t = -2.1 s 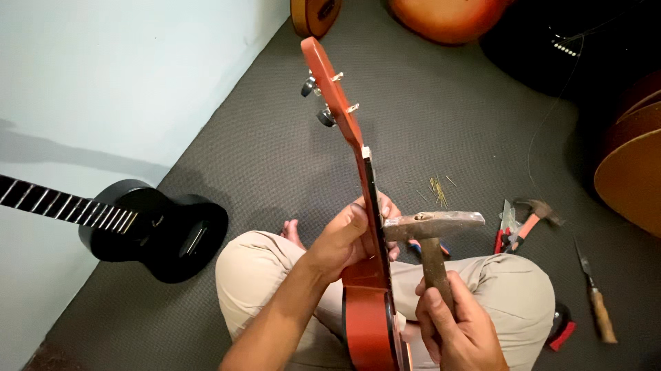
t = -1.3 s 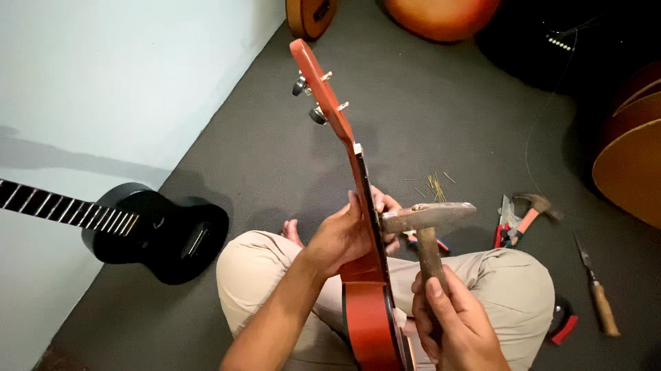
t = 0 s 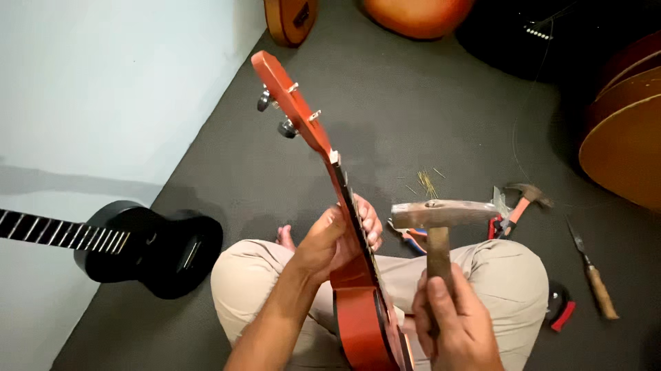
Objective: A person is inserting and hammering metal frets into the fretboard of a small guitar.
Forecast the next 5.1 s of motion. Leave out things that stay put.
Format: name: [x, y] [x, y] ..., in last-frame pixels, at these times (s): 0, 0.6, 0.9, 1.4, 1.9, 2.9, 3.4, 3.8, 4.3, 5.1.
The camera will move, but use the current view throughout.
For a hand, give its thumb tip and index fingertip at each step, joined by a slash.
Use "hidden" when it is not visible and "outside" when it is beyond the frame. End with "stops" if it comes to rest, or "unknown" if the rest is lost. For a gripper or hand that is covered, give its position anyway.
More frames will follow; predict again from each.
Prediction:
small red sunburst guitar: [357, 258] [360, 261] [368, 259] [386, 258] [396, 269] [414, 277] [415, 278] [415, 278] [410, 279] [408, 276]
wooden-handled cross-peen hammer: [439, 247] [443, 246] [480, 244] [485, 251] [498, 252] stops
left hand: [343, 215]/[363, 219] [338, 208]/[359, 219] [339, 199]/[368, 199] [350, 204]/[367, 177] [361, 215]/[371, 182] [399, 253]/[416, 219] [406, 256]/[429, 233] [398, 254]/[417, 222] [393, 249]/[413, 225] [383, 239]/[406, 219]
right hand: [425, 281]/[418, 298] [436, 277]/[428, 289] [475, 256]/[469, 278] [481, 260]/[474, 274] [494, 261]/[483, 274] stops

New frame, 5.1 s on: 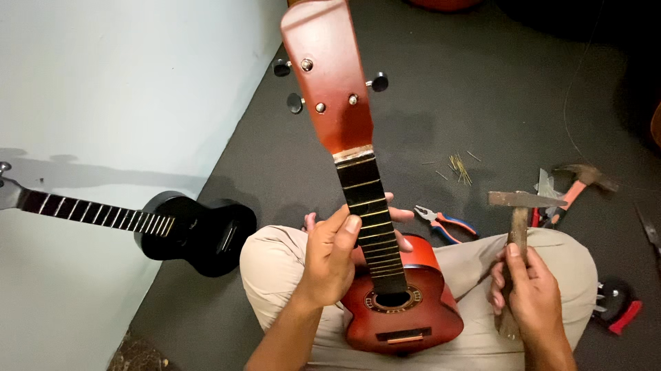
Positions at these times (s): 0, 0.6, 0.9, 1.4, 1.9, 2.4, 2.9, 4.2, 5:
small red sunburst guitar: [383, 256] [381, 250] [380, 246] [379, 240] [377, 238] [374, 225] [358, 223] [377, 212] [378, 203]
wooden-handled cross-peen hammer: [517, 237] [518, 236] [517, 236] [516, 238] [515, 238] [514, 237] [447, 207] [424, 191] [424, 191]
left hand: [354, 217]/[389, 200] [362, 216]/[384, 189] [364, 212]/[379, 184] [375, 220]/[375, 179] [368, 211]/[376, 180] [367, 199]/[367, 172] [358, 210]/[335, 159] [365, 195]/[351, 155] [367, 185]/[360, 155]
right hand: [510, 247]/[500, 259] [509, 245]/[501, 259] [510, 246]/[499, 259] [509, 246]/[499, 260] [508, 247]/[499, 259] [506, 246]/[504, 264] [444, 234]/[444, 221] [476, 169]/[474, 163] [474, 179]/[475, 175]

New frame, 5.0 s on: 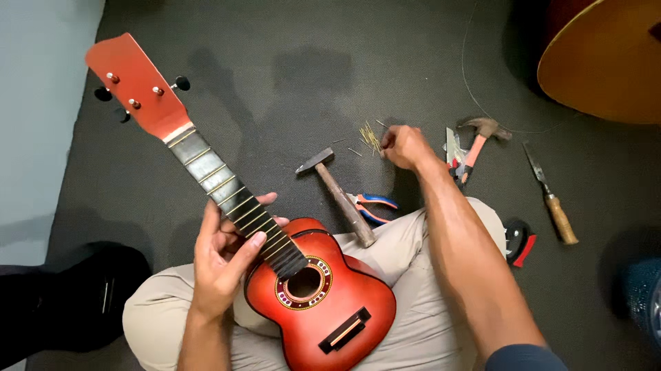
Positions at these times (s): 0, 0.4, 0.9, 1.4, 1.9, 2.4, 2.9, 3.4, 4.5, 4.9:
small red sunburst guitar: [281, 254] [280, 254] [281, 254] [282, 255] [283, 256] [282, 255] [285, 258] [282, 262] [276, 275] [273, 266]
thin brass fret wire: hidden hidden hidden hidden hidden hidden hidden [386, 138] [377, 133] [367, 136]
left hand: [259, 235]/[242, 187] [259, 234]/[244, 194] [260, 235]/[245, 188] [261, 236]/[243, 190] [261, 235]/[246, 192] [263, 237]/[251, 199] [266, 243]/[241, 187] [260, 248]/[230, 187] [249, 259]/[225, 189] [255, 257]/[231, 199]
right hand: [385, 154]/[385, 149] [390, 147]/[386, 146] [387, 150]/[384, 148] [377, 141]/[379, 139] [378, 142]/[380, 142] [376, 142]/[380, 143] [381, 138]/[384, 137] [389, 139]/[389, 133] [382, 140]/[385, 132] [372, 144]/[373, 135]

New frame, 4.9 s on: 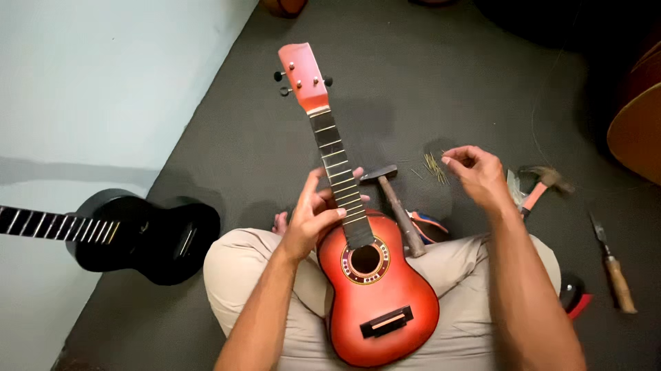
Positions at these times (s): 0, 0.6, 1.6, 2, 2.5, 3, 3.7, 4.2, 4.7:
thin brass fret wire: [441, 156] [422, 173] hidden hidden hidden hidden hidden hidden hidden
thin brass fret wire: hidden hidden hidden hidden [419, 174] [365, 227] stops
left hand: [346, 215]/[336, 169] [359, 233]/[341, 163] [357, 233]/[340, 166] [364, 232]/[339, 164] [368, 233]/[343, 168] stops
right hand: [444, 162]/[446, 156] [433, 181]/[433, 167] [445, 167]/[443, 164] [433, 172]/[435, 171] [425, 183]/[424, 170] [379, 228]/[373, 226] [375, 225]/[367, 226] [380, 226]/[376, 219] [372, 227]/[371, 222]

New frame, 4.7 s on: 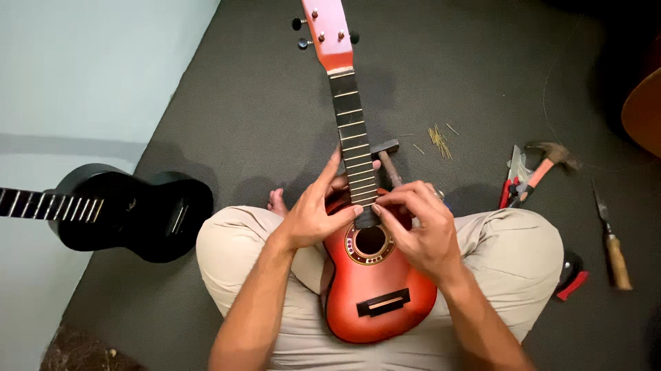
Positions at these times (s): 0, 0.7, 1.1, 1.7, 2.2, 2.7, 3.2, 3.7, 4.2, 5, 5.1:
thin brass fret wire: [367, 205] [377, 196] [380, 195] [363, 205] [360, 216] [356, 214] [463, 121] hidden hidden hidden hidden
left hand: [367, 214]/[347, 142] [361, 219]/[343, 146] [359, 209]/[337, 137] [357, 206]/[342, 140] [354, 210]/[335, 143] [359, 209]/[343, 144] [358, 205]/[338, 140] [358, 212]/[338, 146] [351, 212]/[332, 152] [351, 213]/[332, 151] [353, 211]/[334, 147]
right hand: [376, 207]/[375, 201] [391, 204]/[389, 196] [393, 203]/[389, 195] [375, 208]/[375, 205] [373, 213]/[372, 207] [368, 214]/[365, 208] [477, 124]/[474, 122] [449, 142]/[449, 142] [445, 140]/[445, 136] stops

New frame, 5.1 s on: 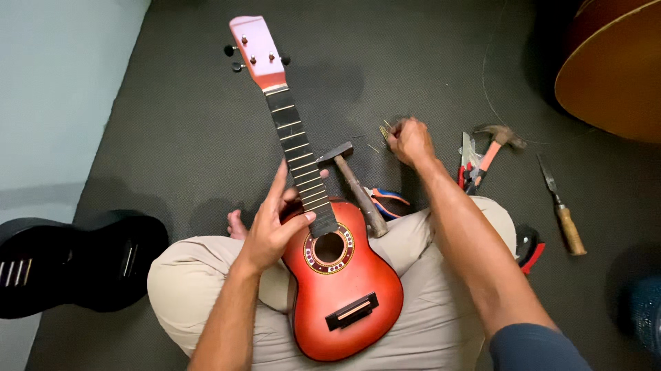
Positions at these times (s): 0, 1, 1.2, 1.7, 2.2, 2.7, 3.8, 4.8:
left hand: [314, 215]/[288, 156] [328, 221]/[300, 149] [324, 223]/[297, 149] [320, 225]/[295, 154] [323, 218]/[297, 152] stops
right hand: [390, 136]/[392, 136] [349, 199]/[341, 194] [336, 207]/[329, 202] [334, 207]/[327, 204] [334, 206]/[329, 206] [342, 203]/[339, 196] [340, 205]/[341, 191] [337, 207]/[338, 195]

